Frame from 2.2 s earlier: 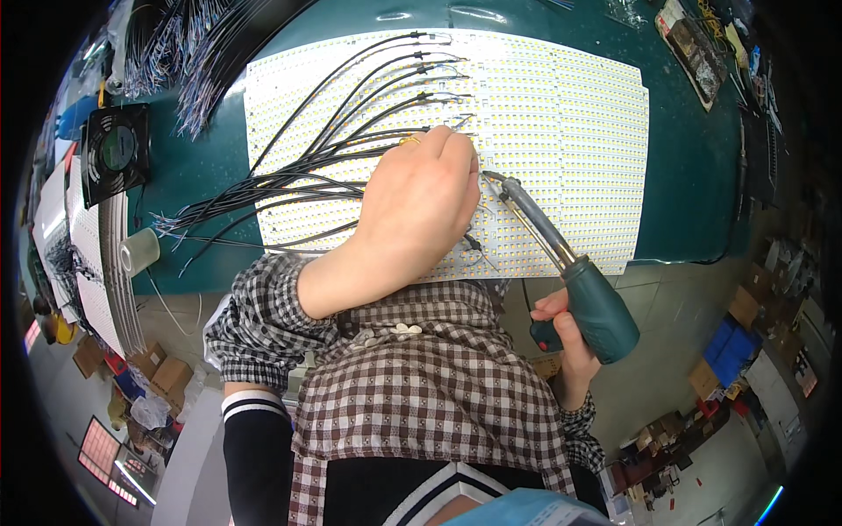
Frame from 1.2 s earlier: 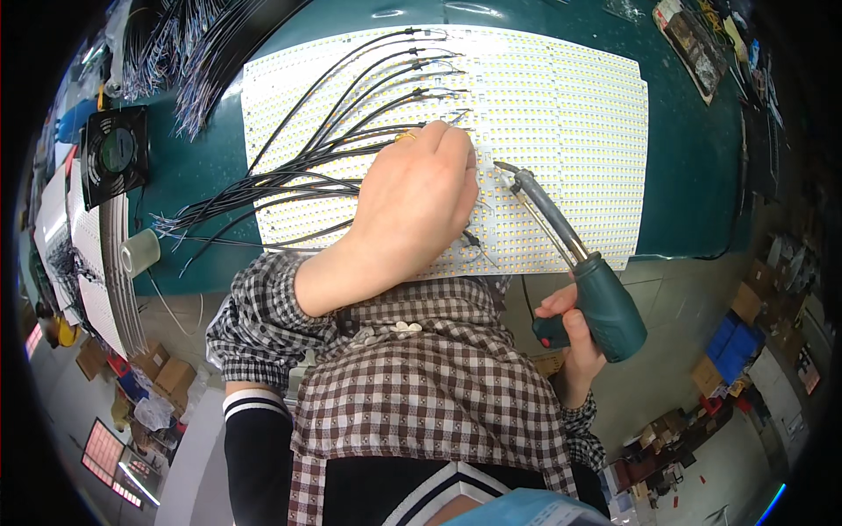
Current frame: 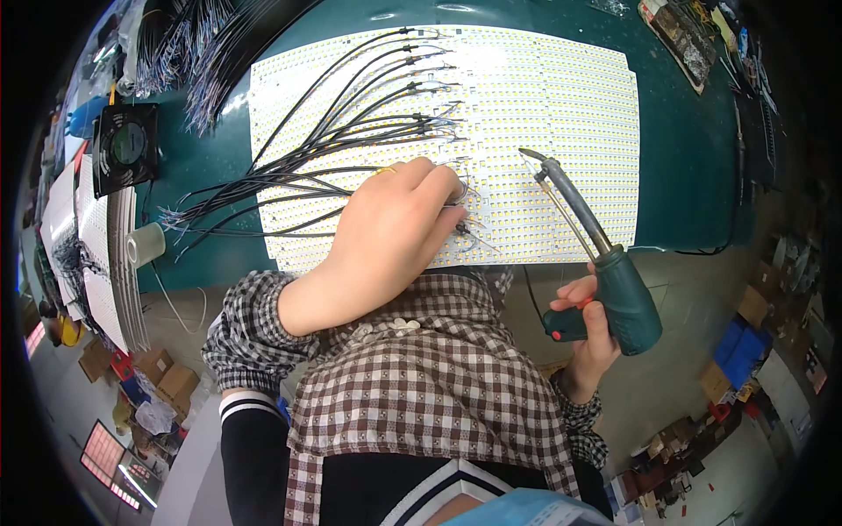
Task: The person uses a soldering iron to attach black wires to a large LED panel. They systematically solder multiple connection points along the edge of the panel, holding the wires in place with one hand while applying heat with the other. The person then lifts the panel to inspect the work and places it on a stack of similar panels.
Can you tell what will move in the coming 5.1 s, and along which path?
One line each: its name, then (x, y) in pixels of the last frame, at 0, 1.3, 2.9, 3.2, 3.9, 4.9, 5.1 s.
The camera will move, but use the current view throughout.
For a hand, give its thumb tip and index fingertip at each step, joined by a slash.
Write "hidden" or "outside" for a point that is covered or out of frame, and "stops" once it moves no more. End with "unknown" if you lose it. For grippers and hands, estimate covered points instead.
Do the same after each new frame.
green soldering gun: (622, 288) (623, 292) (583, 297) (581, 297) (595, 298) stops
left hand: (451, 209)/(451, 192) (453, 179)/(449, 172) (450, 175)/(445, 171) unknown
right hand: (592, 301)/(591, 262) (594, 307)/(593, 264) (550, 310)/(545, 303) (549, 311)/(545, 305) (557, 311)/(557, 295) (572, 315)/(574, 272) (566, 319)/(569, 275)

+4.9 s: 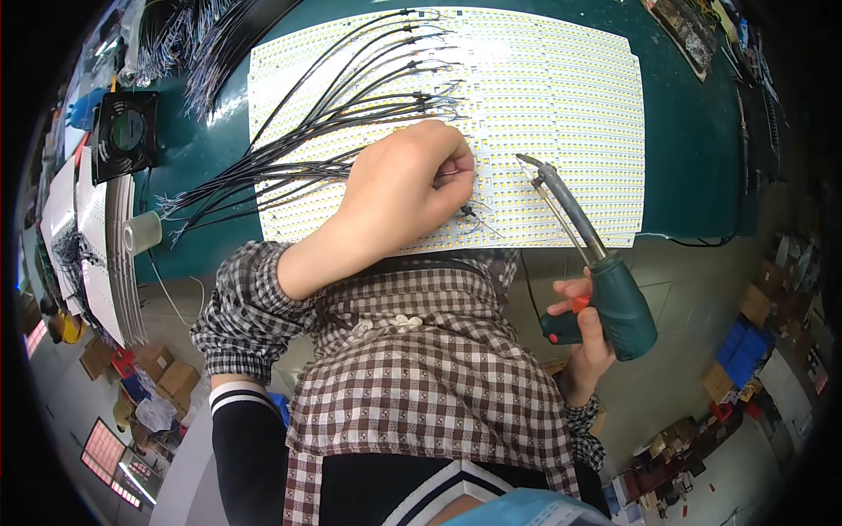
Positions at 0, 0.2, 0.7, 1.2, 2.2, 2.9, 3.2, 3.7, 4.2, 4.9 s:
green soldering gun: (618, 295) (613, 296) (598, 300) (593, 296) (614, 297) (621, 299) (620, 300) (624, 301) (624, 298) (617, 305)
left hand: (460, 175)/(457, 168) (463, 176)/(455, 168) (462, 173)/(457, 168) (464, 174)/(459, 167) (445, 203)/(449, 186) (454, 185)/(449, 178) (452, 179)/(447, 172) (444, 187)/(438, 182) (439, 186)/(432, 179) (452, 183)/(451, 176)
right hand: (586, 307)/(587, 264) (579, 312)/(583, 267) (551, 315)/(558, 300) (546, 312)/(558, 294) (576, 308)/(576, 281) (589, 310)/(591, 269) (589, 312)/(590, 270) (594, 314)/(594, 270) (596, 313)/(594, 268) unknown

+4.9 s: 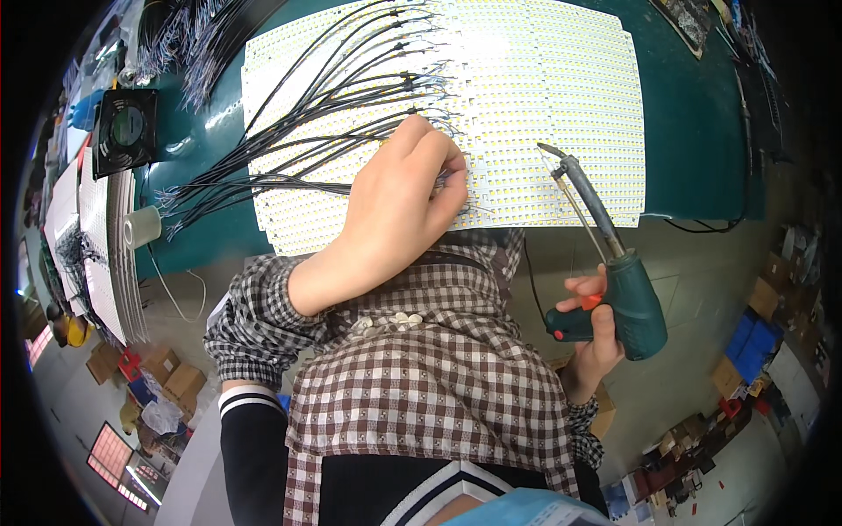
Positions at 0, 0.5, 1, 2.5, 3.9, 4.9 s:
green soldering gun: (623, 295) (618, 300) (597, 295) (648, 238) (652, 258) (621, 312)
left hand: (452, 172)/(451, 166) (456, 179)/(452, 172) (455, 175)/(451, 166) (464, 181)/(458, 167) (448, 196)/(450, 182) (457, 188)/(453, 184)

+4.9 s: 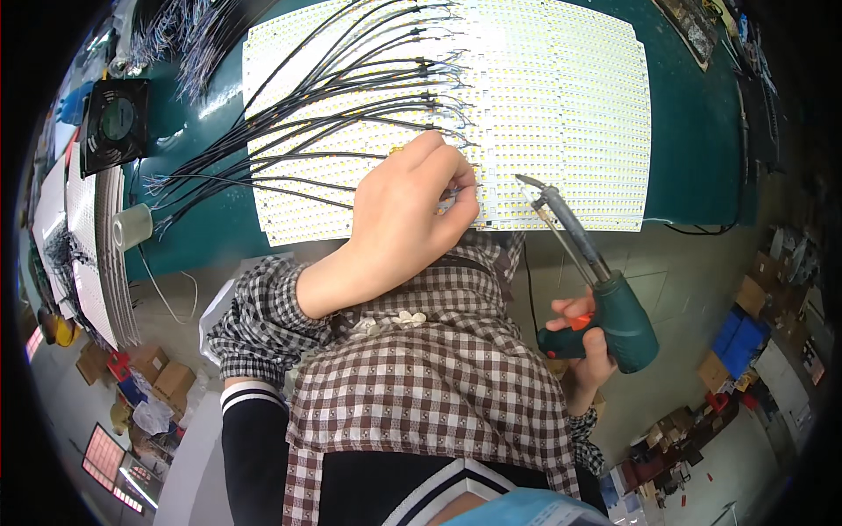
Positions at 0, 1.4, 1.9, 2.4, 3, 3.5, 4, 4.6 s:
green soldering gun: (620, 312) (601, 308) (615, 306) (616, 310) (607, 315) (595, 313) (591, 309) (601, 313)
left hand: (461, 187)/(458, 183) (458, 184)/(456, 180) (460, 222)/(468, 209) (465, 204)/(463, 200) (463, 198)/(458, 196) (463, 194)/(459, 189) (464, 193)/(459, 187) (460, 187)/(456, 186)
right hand: (594, 332)/(584, 290) (568, 325)/(559, 309) (586, 321)/(584, 276) (589, 323)/(589, 277) (576, 334)/(572, 300) (550, 331)/(557, 311) (547, 327)/(556, 306) (566, 329)/(561, 309)

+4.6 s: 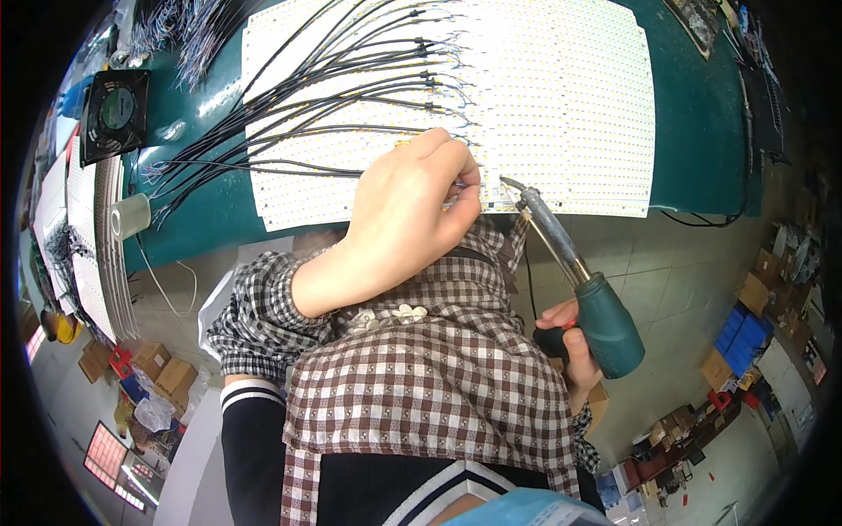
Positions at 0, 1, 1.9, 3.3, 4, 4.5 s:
green soldering gun: (604, 314) (707, 185) (703, 178) (714, 174) (732, 192) (730, 192)
white LED panel: (462, 82) (462, 82) (477, 93) (438, 135) (132, 171) (68, 211)
bunch of black wires: (311, 109) (323, 110) (326, 128) (279, 180) (72, 328) (51, 323)
left hand: (463, 183)/(459, 182) (349, 178)/(318, 85) (291, 161)/(261, 120) (353, 247)/(339, 209) (123, 380)/(110, 359) (81, 359)/(76, 356)
right hand: (568, 329)/(563, 309) (719, 201)/(692, 163) (713, 188)/(687, 158) (732, 191)/(710, 151) (743, 197)/(728, 161) (737, 196)/(720, 167)

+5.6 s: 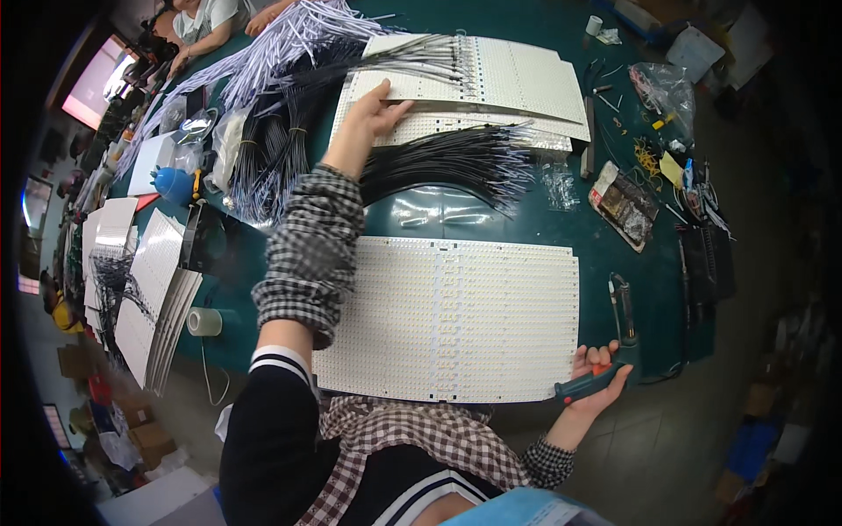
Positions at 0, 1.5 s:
white LED panel: (474, 74) (491, 89)
bunch of black wires: (399, 57) (422, 70)
left hand: (386, 80)/(392, 85) (447, 190)/(457, 159)

